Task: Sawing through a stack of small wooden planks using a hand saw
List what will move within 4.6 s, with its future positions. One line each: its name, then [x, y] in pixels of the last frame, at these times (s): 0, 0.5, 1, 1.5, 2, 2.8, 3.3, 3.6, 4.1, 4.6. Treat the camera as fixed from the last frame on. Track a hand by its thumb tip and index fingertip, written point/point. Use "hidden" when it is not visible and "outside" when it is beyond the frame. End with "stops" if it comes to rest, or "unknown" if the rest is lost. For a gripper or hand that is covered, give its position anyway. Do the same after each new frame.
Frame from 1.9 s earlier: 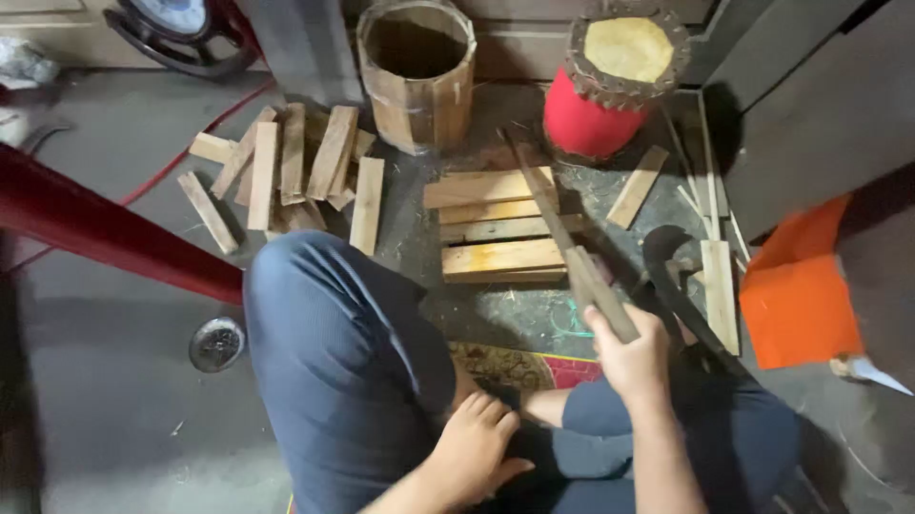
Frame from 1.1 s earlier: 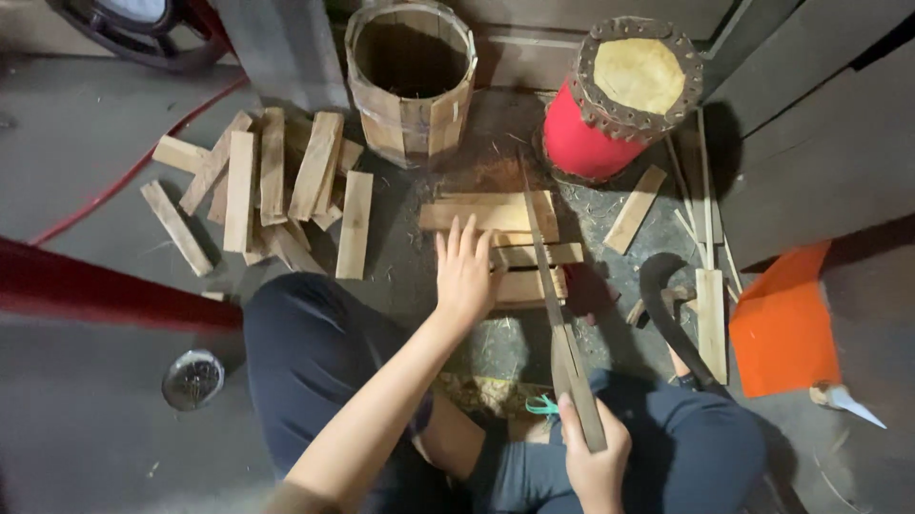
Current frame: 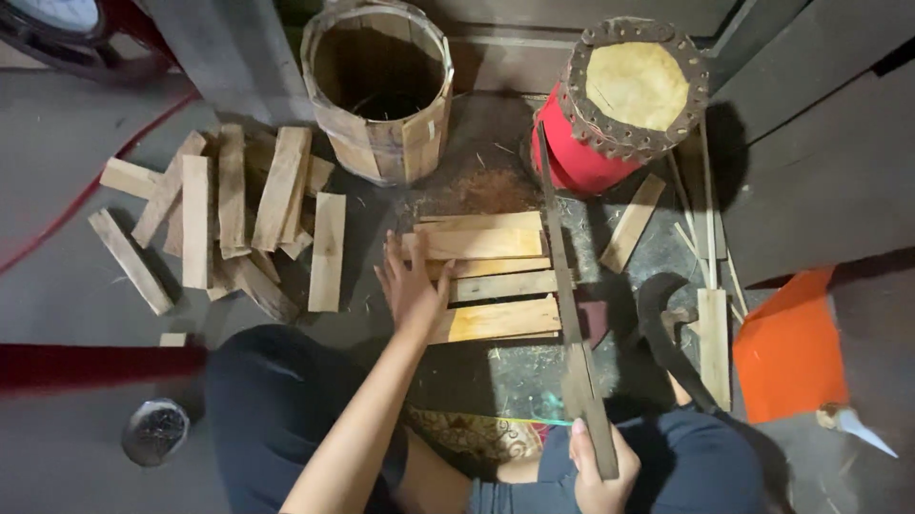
hand saw with wooden handle: [569, 308] [544, 318] [532, 330] [528, 330] [520, 315] [518, 298] [518, 297] [519, 298] [518, 294] [516, 288]
small wooden plank with orange stain: [472, 244] [466, 233] [461, 234] stops
left hand: [451, 262]/[422, 229] [496, 246]/[483, 210] [489, 242]/[477, 214] stops
right hand: [581, 424]/[575, 453] [558, 442]/[553, 470] [540, 451]/[533, 476] [536, 446]/[530, 472] [527, 430]/[520, 460] [518, 410]/[514, 433] [520, 410]/[520, 440] [525, 409]/[523, 442] [521, 405]/[517, 433] [516, 399]/[513, 425]

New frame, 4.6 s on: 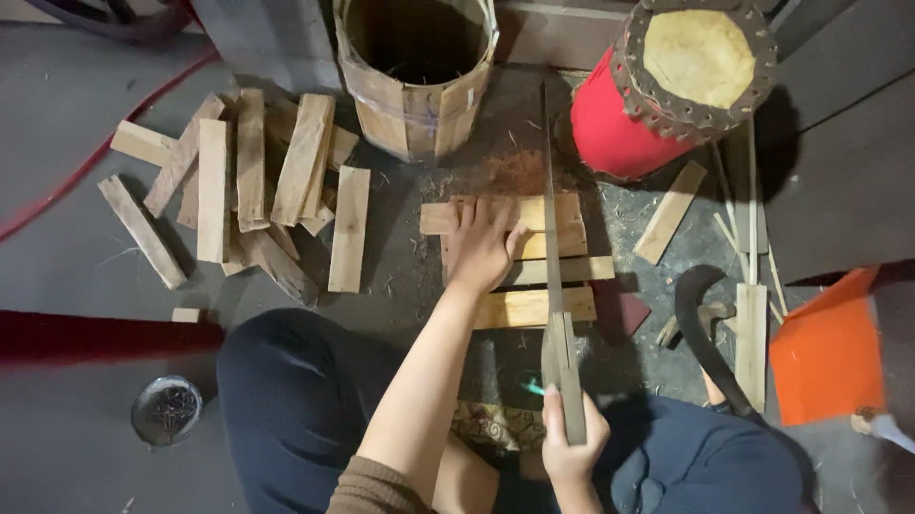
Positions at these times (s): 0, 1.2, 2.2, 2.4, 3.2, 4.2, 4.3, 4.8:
hand saw with wooden handle: [555, 273] [554, 280] [561, 294] [557, 292] [559, 296] [555, 286] stops
right hand: [553, 391]/[548, 418] [553, 402]/[552, 423] [569, 418]/[567, 451] [566, 417]/[562, 450] [565, 419]/[561, 446] [559, 408]/[557, 424] [560, 413]/[557, 430] [556, 403]/[557, 421]

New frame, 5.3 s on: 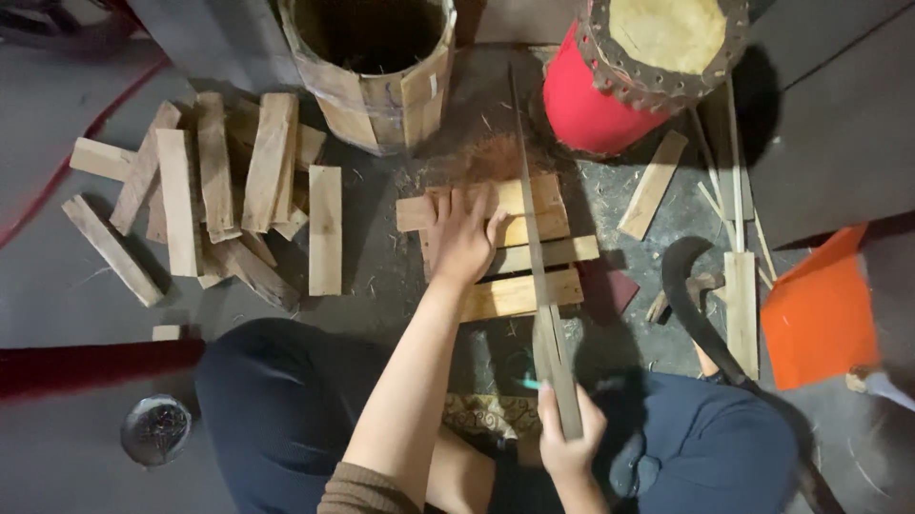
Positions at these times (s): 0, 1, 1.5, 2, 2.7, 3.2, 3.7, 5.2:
hand saw with wooden handle: [538, 263] [533, 291] [553, 288] [554, 281] [553, 281] [555, 281] [561, 278] [540, 281]
left hand: [503, 211]/[488, 184] [507, 212]/[491, 185] [509, 217]/[489, 180] [425, 341]/[402, 280] [514, 346]/[479, 276] [465, 261]/[489, 201] [493, 223]/[480, 182] [504, 209]/[491, 176]
right hand: [546, 388]/[544, 405] [547, 433]/[549, 428] [557, 423]/[558, 437] [554, 418]/[559, 431] [552, 417]/[563, 412] [556, 421]/[559, 430] [562, 413]/[567, 415] [557, 416]/[550, 431]

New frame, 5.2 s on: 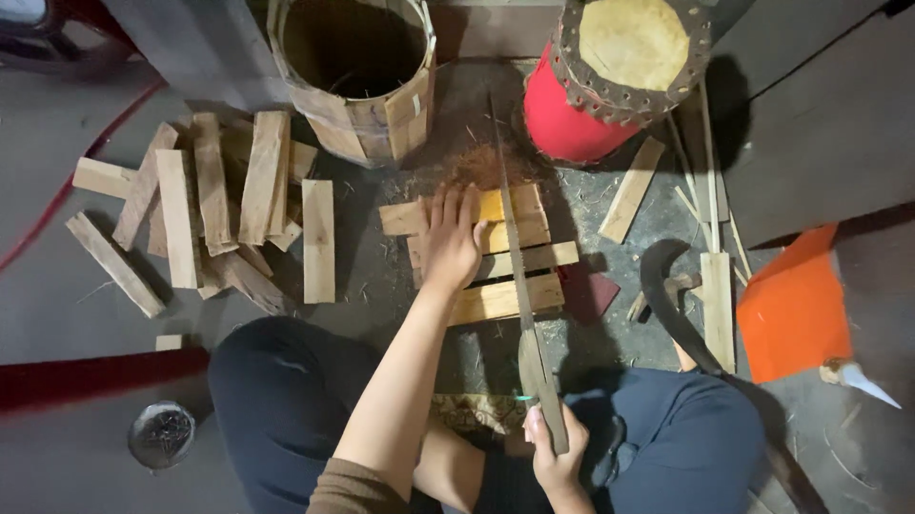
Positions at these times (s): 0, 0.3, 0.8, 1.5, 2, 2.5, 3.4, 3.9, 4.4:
hand saw with wooden handle: [520, 284] [517, 274] [518, 278] [518, 277] [514, 260] [516, 264] [519, 268] [513, 248] [519, 275]
right hand: [537, 411]/[531, 425] [527, 397]/[527, 400] [525, 403]/[525, 417] [524, 400]/[525, 407] [519, 379]/[520, 394] [526, 385]/[527, 402] [534, 388]/[530, 401] [527, 364]/[524, 391] [533, 396]/[529, 414]

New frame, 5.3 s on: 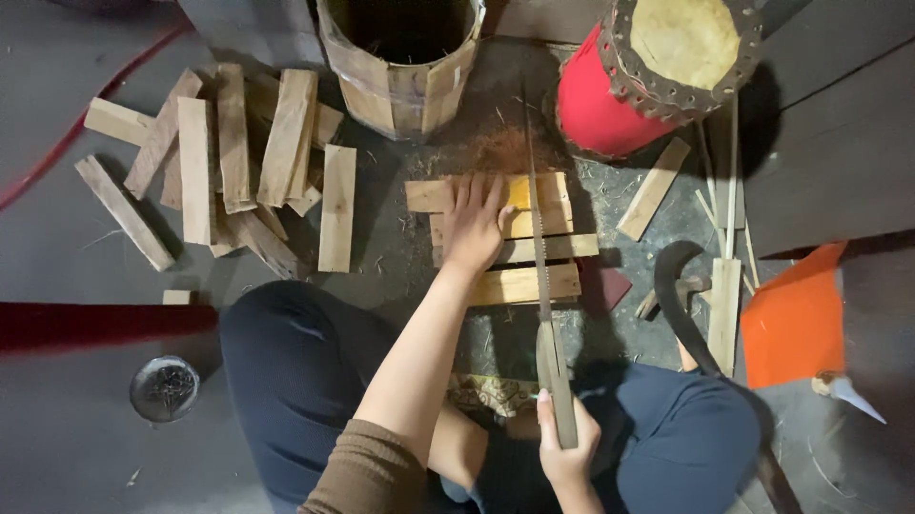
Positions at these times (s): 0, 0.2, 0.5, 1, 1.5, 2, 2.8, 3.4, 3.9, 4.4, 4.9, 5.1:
hand saw with wooden handle: [542, 274] [536, 248] [540, 275] [540, 279] [542, 282] [542, 274] [541, 242] [536, 217] [538, 226] [544, 261] [546, 281] [541, 219]
right hand: [544, 397]/[542, 417] [531, 364]/[532, 385] [539, 396]/[540, 417] [540, 399]/[537, 412] [546, 403]/[543, 425] [546, 396]/[543, 419] [543, 356]/[539, 381] [538, 326]/[534, 350] [540, 337]/[534, 355] [546, 377]/[541, 404] [552, 399]/[548, 419] [545, 331]/[539, 353]

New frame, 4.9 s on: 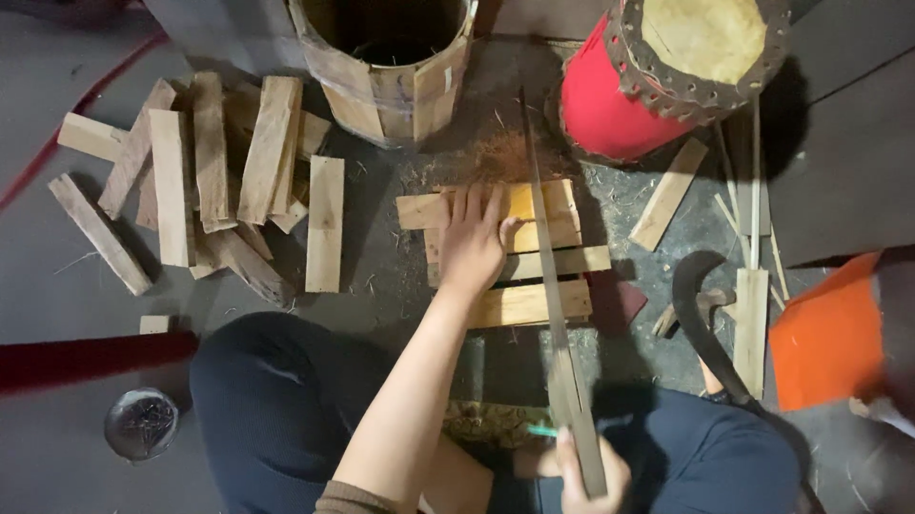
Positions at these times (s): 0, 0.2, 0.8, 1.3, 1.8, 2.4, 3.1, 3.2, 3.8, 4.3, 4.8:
hand saw with wooden handle: [553, 301] [545, 233] [585, 276] [580, 278] [575, 276] [574, 278] [576, 277] [576, 276] [573, 277] [573, 275] [554, 280]
small wooden plank with orange stain: [472, 207] [474, 208] [479, 207] [481, 210] [481, 210] [481, 210] [466, 193] [471, 187] [480, 204] [488, 204] [491, 200]
left hand: [517, 214]/[499, 183] [514, 215]/[502, 183] [516, 216]/[500, 183] [507, 236]/[494, 187] [291, 362]/[241, 329] [500, 297]/[493, 232] [464, 179]/[457, 186] [466, 179]/[451, 188] [493, 191]/[484, 183] [519, 213]/[503, 181] [520, 209]/[497, 171]
right hand: [562, 437]/[559, 459] [553, 359]/[547, 384] [583, 409]/[585, 427] [584, 405]/[583, 418] [577, 408]/[578, 412] [574, 408]/[575, 425] [578, 408]/[574, 417] [578, 409]/[576, 420] [575, 409]/[576, 419] [579, 411]/[580, 412] [573, 420]/[570, 419]

